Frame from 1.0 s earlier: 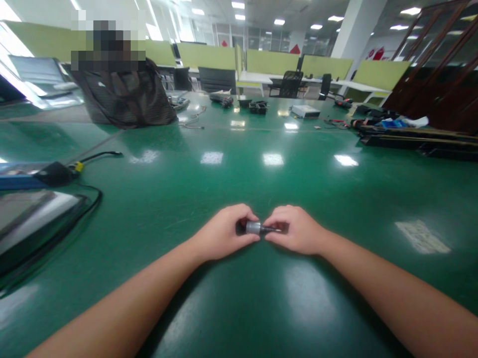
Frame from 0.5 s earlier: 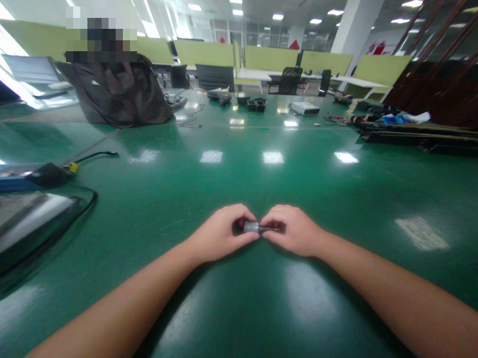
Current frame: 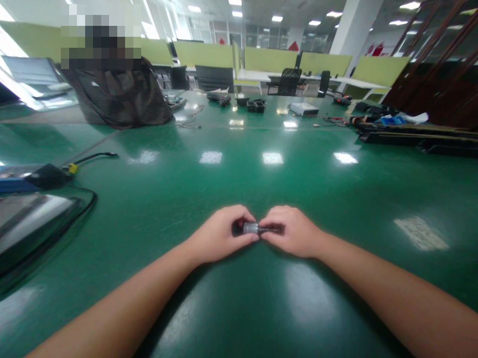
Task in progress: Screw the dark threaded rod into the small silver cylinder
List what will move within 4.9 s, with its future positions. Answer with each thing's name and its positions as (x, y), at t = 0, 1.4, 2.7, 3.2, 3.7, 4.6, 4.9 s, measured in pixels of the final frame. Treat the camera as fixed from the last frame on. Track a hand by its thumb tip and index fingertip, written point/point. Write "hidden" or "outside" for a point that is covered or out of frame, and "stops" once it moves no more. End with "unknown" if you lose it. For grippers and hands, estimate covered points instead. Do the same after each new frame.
dark threaded rod: (268, 230) (268, 230) (264, 220) (265, 225) stops
left hand: (256, 236)/(253, 228) (256, 237)/(254, 228) (253, 226)/(250, 219) (251, 233)/(250, 222) (256, 231)/(253, 223) stops
right hand: (263, 236)/(258, 232) (269, 235)/(269, 235) (275, 225)/(276, 223) (266, 232)/(260, 224) (262, 231)/(259, 228) (266, 232)/(260, 230) (266, 234)/(261, 231)

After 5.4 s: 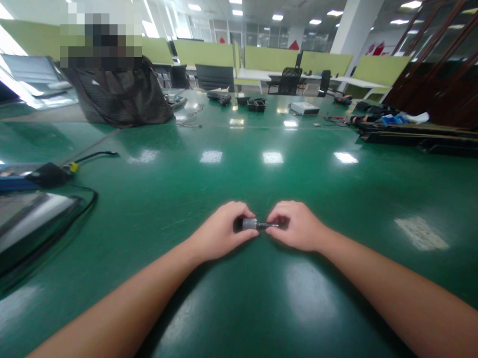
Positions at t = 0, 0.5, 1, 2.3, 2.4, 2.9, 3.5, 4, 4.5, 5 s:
right hand: (269, 230)/(271, 229) (283, 228)/(286, 226) (279, 230)/(282, 228) (267, 233)/(261, 228) (267, 232)/(261, 228) (269, 231)/(263, 230) (270, 232)/(269, 230) (278, 231)/(277, 229) (286, 230)/(285, 228) (266, 235)/(264, 230)

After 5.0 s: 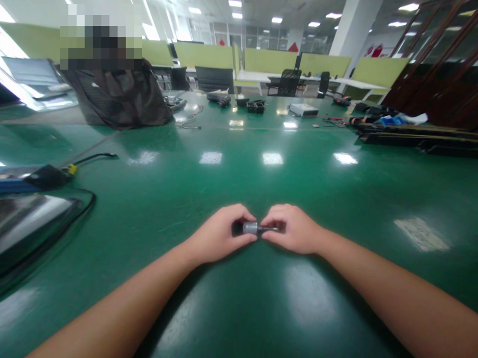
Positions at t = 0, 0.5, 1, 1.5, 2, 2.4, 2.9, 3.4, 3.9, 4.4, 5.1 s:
right hand: (265, 237)/(262, 231) (264, 235)/(259, 232) (264, 235)/(259, 231) (264, 235)/(259, 233) (267, 234)/(264, 232) (272, 231)/(269, 230) (283, 226)/(281, 226) (265, 234)/(257, 227) (264, 232)/(258, 228) (264, 231)/(260, 230) (266, 233)/(265, 230)

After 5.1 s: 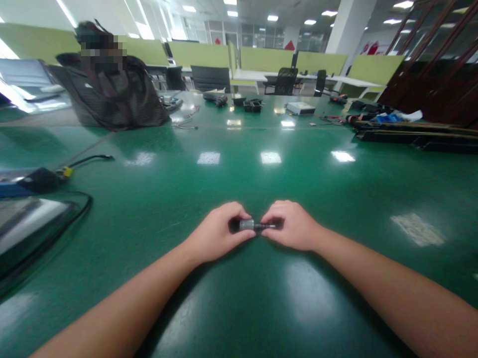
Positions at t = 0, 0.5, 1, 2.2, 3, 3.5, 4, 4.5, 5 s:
right hand: (264, 233)/(263, 230) (269, 232)/(270, 230) (285, 227)/(285, 224) (262, 231)/(258, 230) (264, 232)/(258, 230) (264, 232)/(262, 230) (266, 232)/(267, 229) (278, 231)/(279, 229) (280, 230)/(281, 228)

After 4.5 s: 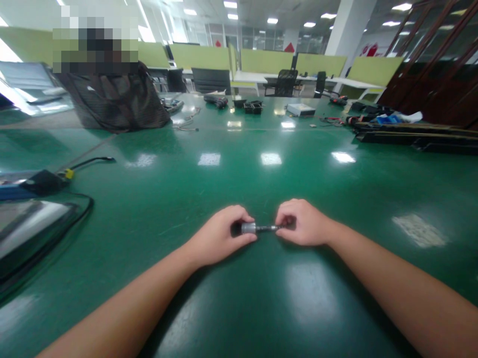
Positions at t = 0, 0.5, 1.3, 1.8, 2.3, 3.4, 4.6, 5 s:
right hand: (279, 233)/(280, 231) (281, 231)/(282, 230) (267, 233)/(261, 229) (265, 233)/(259, 230) (265, 235)/(258, 231) (264, 235)/(258, 231) (268, 235)/(263, 232) (274, 234)/(273, 232)

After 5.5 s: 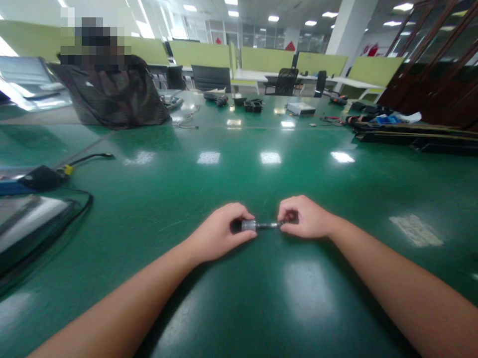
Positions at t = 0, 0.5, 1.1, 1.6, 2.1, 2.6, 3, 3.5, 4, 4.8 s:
right hand: (283, 228)/(283, 227) (281, 230)/(280, 228) (278, 230)/(277, 227) (265, 232)/(259, 229) (263, 234)/(257, 230) (264, 233)/(258, 232) (267, 233)/(261, 232) (267, 234)/(263, 232) (267, 234)/(267, 230) (268, 233)/(268, 231)

